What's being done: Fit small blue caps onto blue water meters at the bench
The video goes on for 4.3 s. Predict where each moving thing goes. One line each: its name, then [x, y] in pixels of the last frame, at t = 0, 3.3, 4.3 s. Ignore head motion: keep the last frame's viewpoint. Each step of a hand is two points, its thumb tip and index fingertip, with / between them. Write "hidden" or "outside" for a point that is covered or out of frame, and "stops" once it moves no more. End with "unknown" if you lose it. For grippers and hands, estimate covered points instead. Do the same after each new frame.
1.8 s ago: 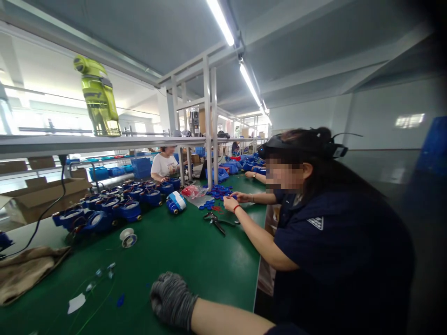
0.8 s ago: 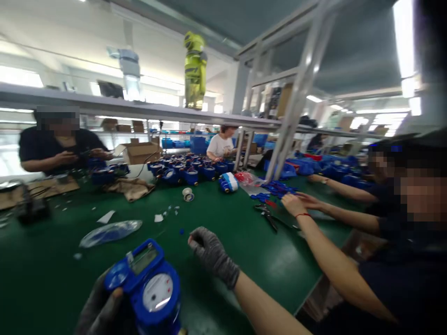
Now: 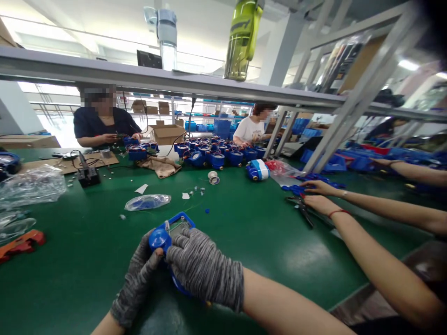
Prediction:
blue water meter: [175, 249] hidden [167, 257]
right hand: [168, 266]/[165, 256] [222, 206]/[220, 206] [209, 213]/[208, 213]

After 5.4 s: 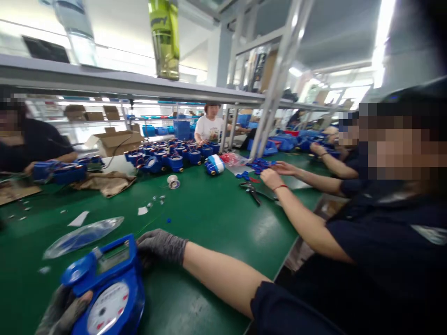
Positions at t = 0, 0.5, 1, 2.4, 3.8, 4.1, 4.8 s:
blue water meter: [108, 288] [136, 250] [131, 282] [127, 272] [128, 275] [130, 272] [130, 272]
right hand: [129, 248]/[133, 251] [121, 249]/[133, 243] [158, 212]/[155, 209] [176, 216]/[176, 217] [171, 266]/[170, 266] [160, 290]/[157, 284] [157, 285]/[158, 292]

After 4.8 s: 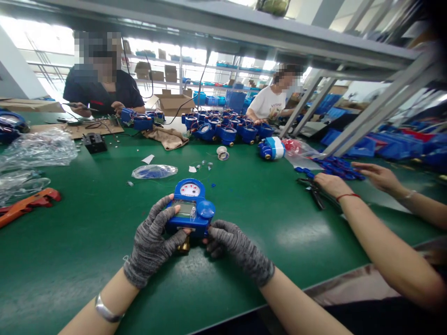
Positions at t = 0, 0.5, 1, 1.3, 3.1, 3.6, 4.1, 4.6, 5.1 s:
blue water meter: [190, 209] [191, 209] [189, 210] [193, 211] hidden hidden hidden [22, 218] [22, 218]
left hand: [185, 228]/[179, 208] [185, 228]/[179, 208] [185, 229]/[178, 201] [188, 240]/[178, 215] unknown
right hand: [210, 229]/[205, 233] [204, 225]/[197, 230] [203, 227]/[196, 220] [201, 235]/[191, 221] [222, 202]/[213, 209] unknown

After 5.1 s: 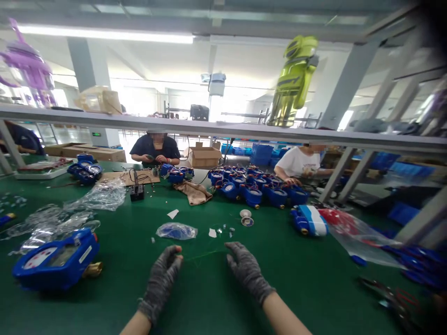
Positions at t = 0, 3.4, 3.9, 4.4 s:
small clear plastic bag: [177, 231] [224, 260] [212, 256] [190, 252]
left hand: [185, 258]/[180, 250] [240, 246]/[220, 219] [217, 237]/[203, 224] [186, 237]/[197, 236]

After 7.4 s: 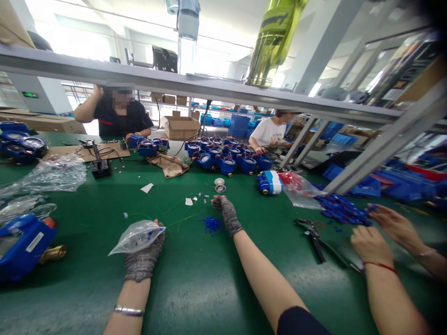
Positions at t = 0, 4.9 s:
squarish white paper scrap: [189, 202] outside
tapered white paper scrap: [147, 188] outside
right hand: [213, 197]/[209, 198] outside

